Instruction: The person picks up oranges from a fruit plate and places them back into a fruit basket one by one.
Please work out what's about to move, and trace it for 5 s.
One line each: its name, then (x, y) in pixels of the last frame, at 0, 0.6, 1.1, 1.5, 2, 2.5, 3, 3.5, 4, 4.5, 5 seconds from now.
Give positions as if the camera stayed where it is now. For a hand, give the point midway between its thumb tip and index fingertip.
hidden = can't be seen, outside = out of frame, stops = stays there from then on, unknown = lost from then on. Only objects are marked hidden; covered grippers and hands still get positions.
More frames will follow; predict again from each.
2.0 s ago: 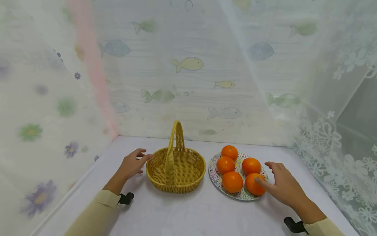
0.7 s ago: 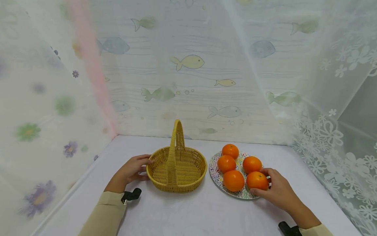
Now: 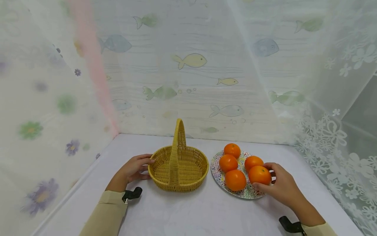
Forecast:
orange: (260, 176) (251, 163) (245, 157) (238, 153) (225, 150) (211, 149) (200, 158) (194, 164) (193, 168) stops
right hand: (255, 174) (248, 161) (240, 155) (234, 152) (222, 149) (208, 147) (196, 157) (192, 163) (190, 167) stops

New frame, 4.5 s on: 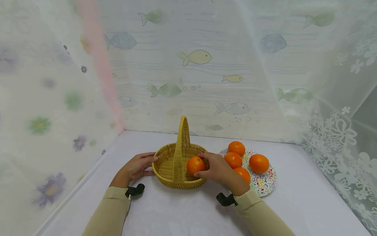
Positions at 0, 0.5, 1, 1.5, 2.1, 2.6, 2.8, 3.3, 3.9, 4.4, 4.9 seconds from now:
right hand: (194, 165) (194, 166) (193, 165) (194, 166) (203, 158) (216, 149) (223, 147) (234, 145) (248, 147) (258, 154) (259, 160)

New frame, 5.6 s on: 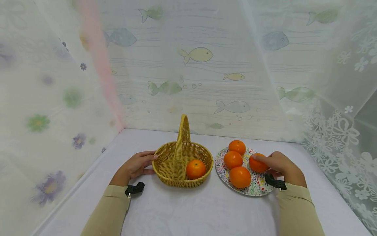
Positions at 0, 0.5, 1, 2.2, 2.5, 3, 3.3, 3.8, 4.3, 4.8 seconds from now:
orange: (259, 163) (258, 162) (259, 159) (257, 150) (254, 147) (240, 145) (228, 145) (219, 147) (209, 147) (194, 152)
right hand: (258, 162) (258, 160) (259, 156) (254, 148) (250, 146) (238, 143) (227, 145) (217, 147) (208, 148) (194, 152)

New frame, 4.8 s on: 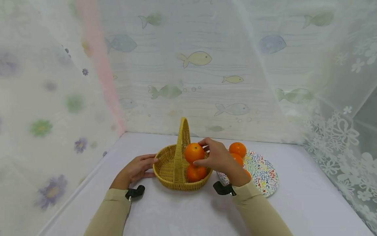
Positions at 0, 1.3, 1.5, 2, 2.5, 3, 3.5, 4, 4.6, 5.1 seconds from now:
orange: (194, 154) (179, 164) (178, 165) stops
right hand: (194, 154) (179, 164) (178, 165) (177, 167) (177, 168) (177, 168) (182, 162) (193, 155) (209, 149) (219, 145)

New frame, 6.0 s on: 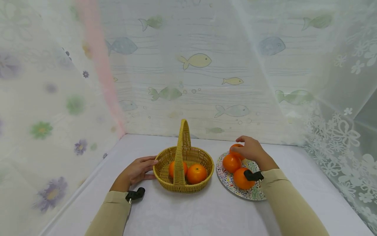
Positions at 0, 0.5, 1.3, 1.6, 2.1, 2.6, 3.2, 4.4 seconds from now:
orange: (237, 151) (237, 152) (237, 152) (237, 154) (238, 151) (237, 147) (236, 143) (221, 145)
right hand: (232, 145) (234, 147) (236, 151) (236, 152) (236, 149) (236, 145) (234, 140) (220, 139)

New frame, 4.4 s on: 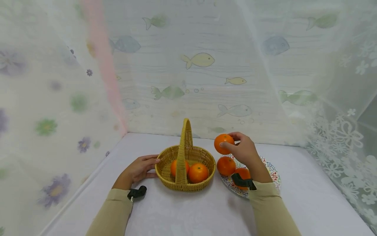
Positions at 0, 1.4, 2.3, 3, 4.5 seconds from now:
orange: (224, 144) (205, 155) (203, 157) (201, 158) (199, 160)
right hand: (222, 139) (202, 150) (200, 154) (199, 156) (199, 157)

